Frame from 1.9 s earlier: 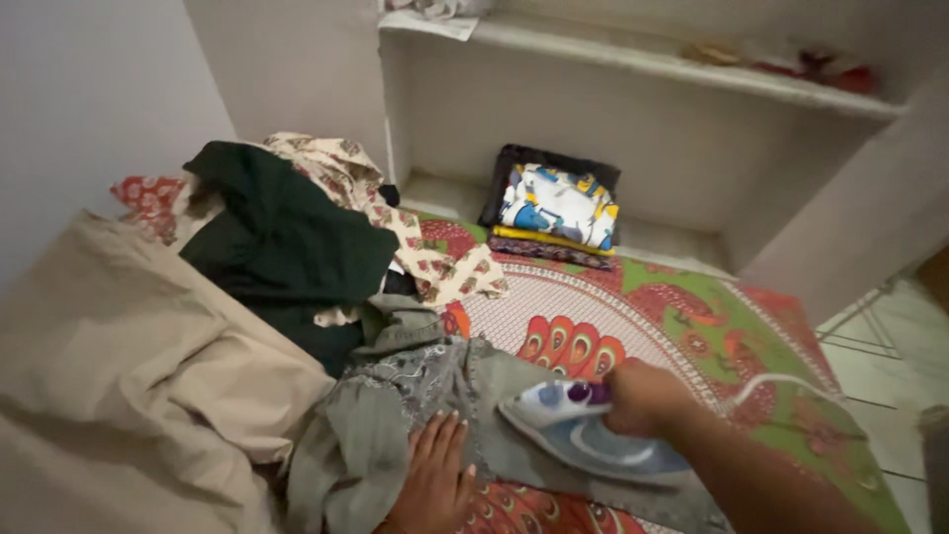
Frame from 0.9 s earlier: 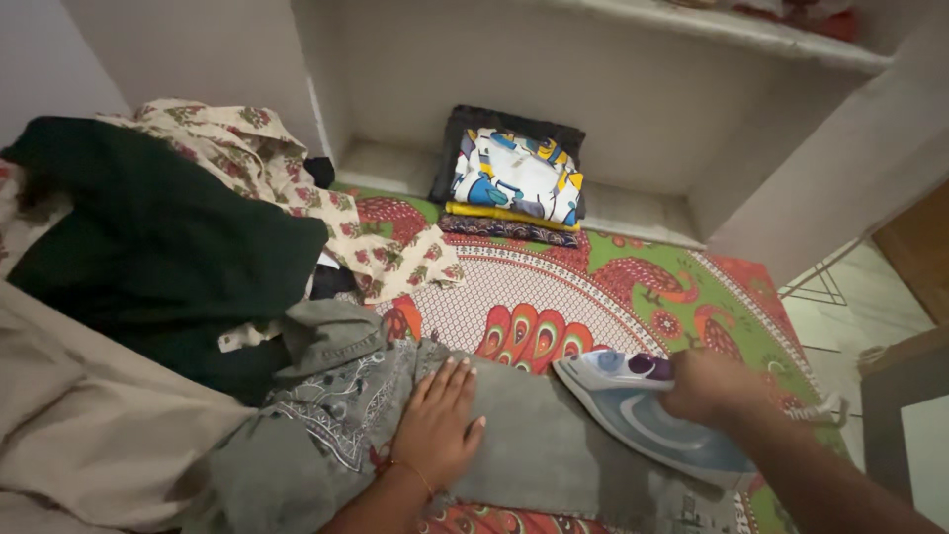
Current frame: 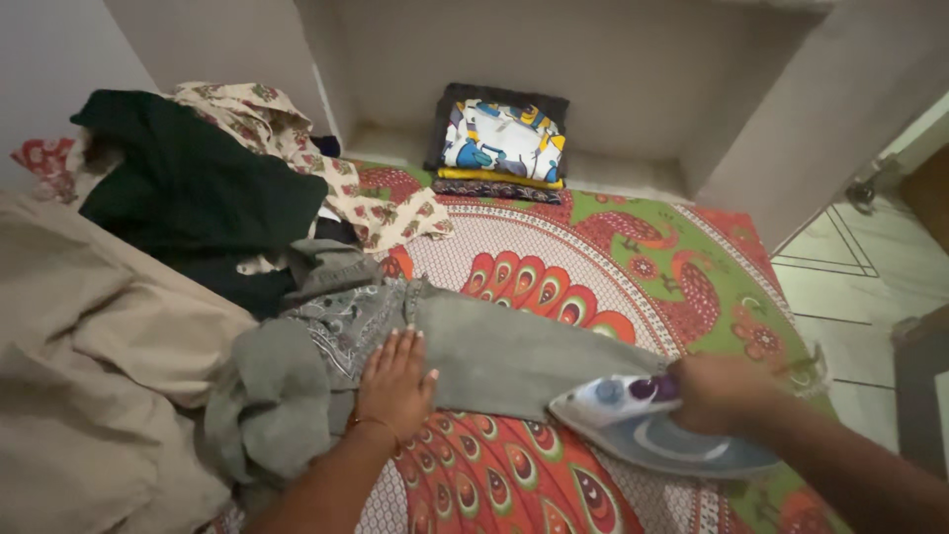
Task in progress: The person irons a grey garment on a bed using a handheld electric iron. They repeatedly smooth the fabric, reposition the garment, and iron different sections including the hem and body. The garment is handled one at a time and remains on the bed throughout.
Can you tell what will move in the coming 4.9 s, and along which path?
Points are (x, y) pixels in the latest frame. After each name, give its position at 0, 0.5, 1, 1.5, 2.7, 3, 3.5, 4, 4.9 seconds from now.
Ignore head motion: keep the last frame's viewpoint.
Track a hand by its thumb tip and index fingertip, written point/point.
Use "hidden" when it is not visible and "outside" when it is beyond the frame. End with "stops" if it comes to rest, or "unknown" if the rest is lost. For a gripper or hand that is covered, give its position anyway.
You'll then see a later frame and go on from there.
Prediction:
blue and white electric iron: (664, 426) (697, 401) (707, 407) (691, 409) (622, 378) (601, 347) (579, 395) (539, 322) (507, 325)
left hand: (432, 373)/(417, 333) (420, 391)/(402, 353) (454, 443)/(405, 365) (444, 475)/(399, 362) stops
right hand: (679, 413)/(675, 395) (720, 391)/(721, 373) (725, 399)/(723, 377) (709, 402)/(706, 380) (636, 360)/(642, 348) (617, 330)/(623, 319) (593, 380)/(597, 363) (555, 306)/(558, 297) (520, 308)/(526, 296)

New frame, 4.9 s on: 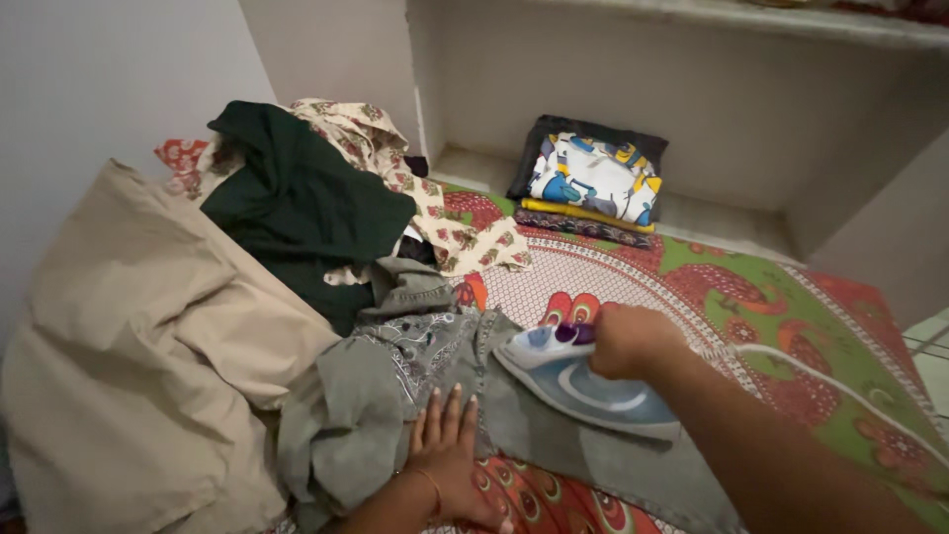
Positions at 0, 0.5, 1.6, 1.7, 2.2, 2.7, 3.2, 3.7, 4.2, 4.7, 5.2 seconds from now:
blue and white electric iron: (587, 378) (600, 415) (628, 400) (632, 417) (750, 485) (762, 495) (801, 503) (805, 503) (704, 467) (602, 413) (577, 413)
grey garment with paisley panel: (474, 395) (474, 395) (474, 395) (474, 395) (474, 395) (474, 395) (474, 395) (474, 395) (479, 398) (462, 388) (435, 385)
left hand: (503, 529)/(465, 396) (506, 526)/(468, 395) (497, 517)/(465, 395) (497, 514)/(467, 393) (507, 524)/(466, 394) (506, 522)/(467, 393) (506, 522)/(467, 393) (504, 522)/(466, 394) (481, 472)/(467, 414) (425, 410)/(432, 357) (420, 400)/(425, 356)
right hand: (604, 362)/(611, 349) (620, 395)/(628, 381) (648, 387)/(650, 371) (650, 416)/(650, 403) (763, 451)/(777, 498) (817, 449)/(826, 469) (826, 457)/(836, 462) (805, 464)/(816, 452) (745, 468)/(742, 429) (618, 417)/(620, 392) (589, 407)/(597, 384)

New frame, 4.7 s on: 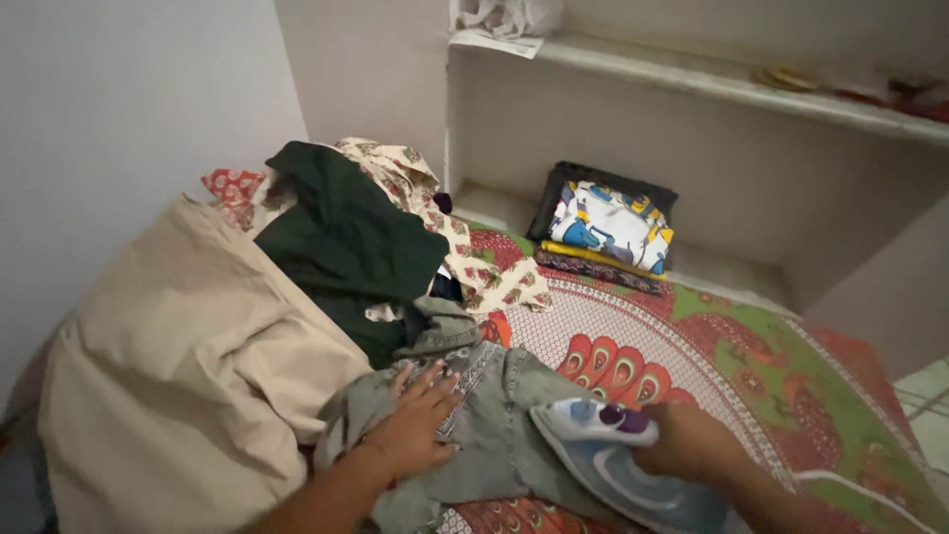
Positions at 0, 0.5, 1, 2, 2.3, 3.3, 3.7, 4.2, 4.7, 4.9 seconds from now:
blue and white electric iron: (626, 460) (603, 460) (577, 449) (570, 449) (570, 448) (566, 436) (557, 434) (554, 437) (553, 444) (574, 456)
grey garment with paisley panel: (492, 430) (464, 425) stops
left hand: (453, 450)/(460, 396) (448, 440)/(453, 395) (442, 438)/(445, 395) stops
right hand: (643, 464)/(642, 439) (616, 454)/(622, 430) (592, 443)/(595, 419) (582, 442)/(590, 425) (583, 444)/(592, 426) (576, 434)/(582, 415) (565, 425)/(573, 411) (564, 428)/(570, 410) (563, 434)/(570, 423) (585, 448)/(589, 427)

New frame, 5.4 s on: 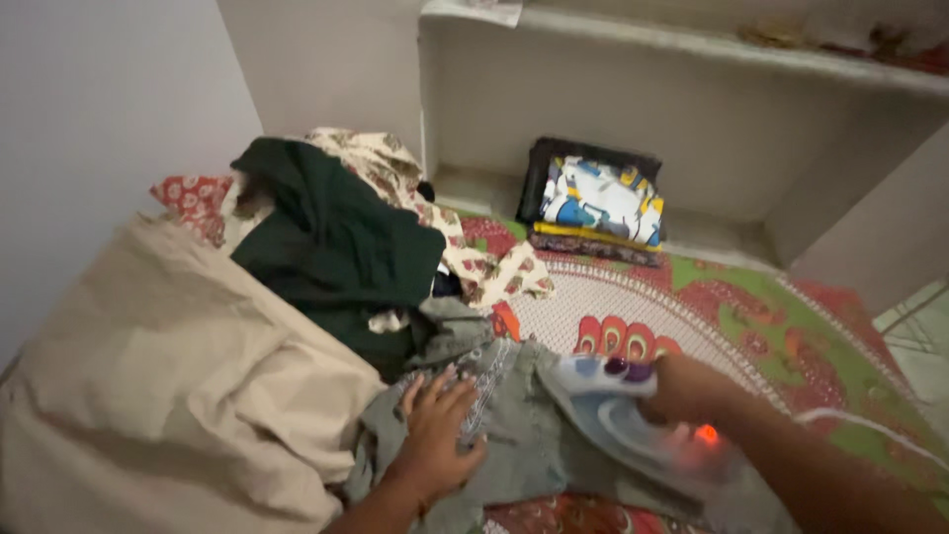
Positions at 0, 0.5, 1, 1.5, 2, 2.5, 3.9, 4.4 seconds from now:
blue and white electric iron: (638, 418) (593, 446) (596, 439) (611, 428) (615, 426) (630, 433) (653, 434) (601, 416)
right hand: (646, 410)/(654, 406) (575, 413)/(597, 433) (590, 418)/(606, 424) (621, 421)/(628, 407) (626, 422)/(626, 399) (640, 428)/(641, 415) (655, 426)/(667, 437) (590, 372)/(615, 382)

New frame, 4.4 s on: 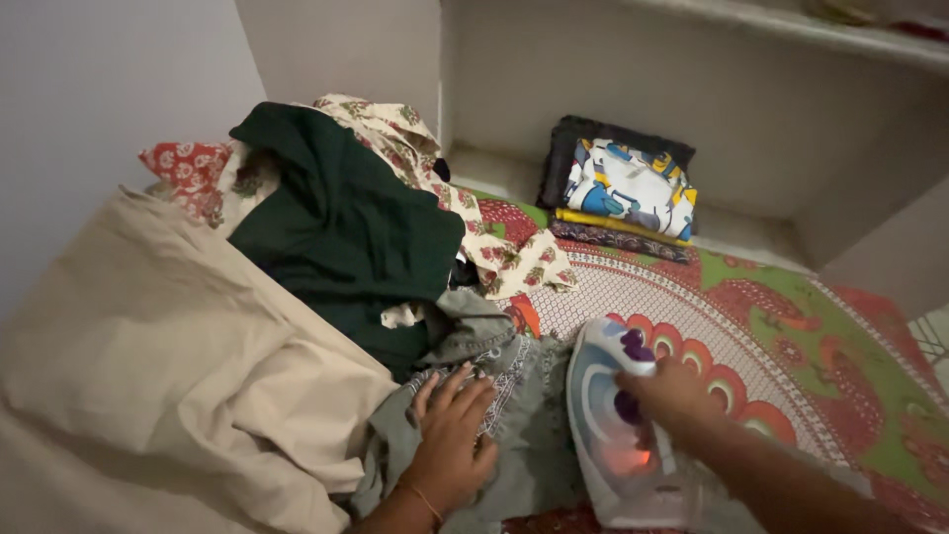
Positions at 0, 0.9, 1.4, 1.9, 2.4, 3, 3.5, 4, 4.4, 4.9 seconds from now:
blue and white electric iron: (626, 421) (642, 466) (686, 430) (623, 435) (627, 405) (606, 391) (594, 385) (682, 454) (731, 455) (688, 449)
left hand: (484, 438)/(490, 389) (482, 436)/(488, 392) (481, 436)/(489, 392) (480, 435)/(493, 391) (495, 452)/(486, 399) (500, 477)/(489, 418) (497, 483)/(486, 421) (500, 485)/(488, 421) (501, 486)/(485, 427) (500, 492)/(483, 430)
right hand: (616, 375)/(641, 385) (670, 472)/(666, 453) (706, 429)/(688, 407) (657, 423)/(645, 403) (647, 379)/(623, 374) (623, 362)/(600, 359) (610, 353)/(587, 348) (708, 439)/(685, 415) (747, 446)/(741, 424) (709, 437)/(679, 407)

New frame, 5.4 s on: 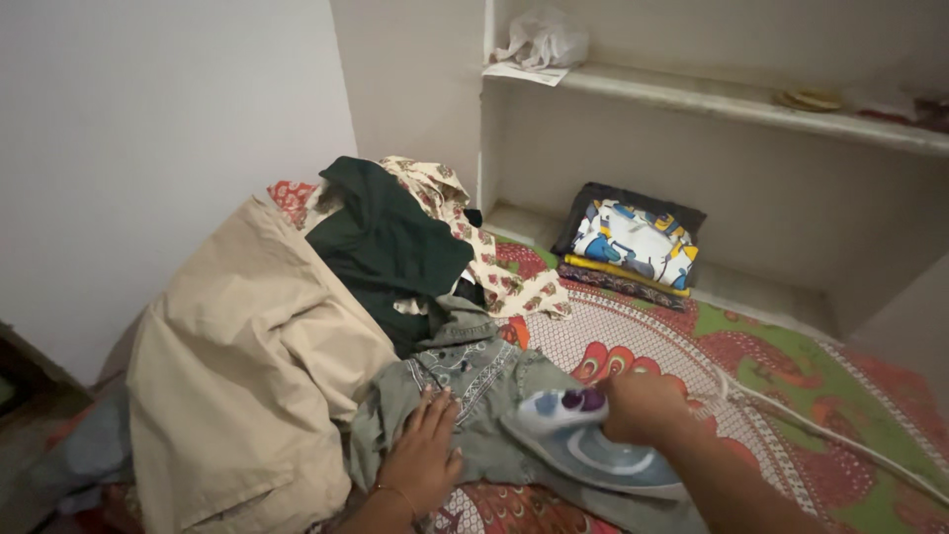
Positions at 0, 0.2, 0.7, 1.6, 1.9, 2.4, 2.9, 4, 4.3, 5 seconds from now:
blue and white electric iron: (601, 439) (605, 428) (689, 461) (755, 433) (750, 350) (756, 340) (767, 346) stops
grey garment with paisley panel: (504, 424) (504, 424) (504, 424) (504, 424) (504, 424) (504, 424) (529, 433) (513, 307) (571, 358) (580, 403)
left hand: (458, 454)/(453, 403) (457, 453)/(452, 403) (456, 457)/(452, 404) (596, 475)/(588, 421) (587, 475)/(581, 427) (586, 464)/(584, 423) (552, 388)/(557, 382) (510, 245)/(515, 212) (511, 344)/(525, 334) (530, 441)/(493, 361)
right hand: (613, 422)/(606, 396) (610, 402)/(610, 380) (687, 450)/(678, 423) (769, 437)/(770, 416) (759, 361)/(772, 342) (749, 378)/(779, 369) (751, 496)/(756, 488) (808, 398)/(817, 388) (836, 496)/(817, 467) (736, 505)/(742, 490)

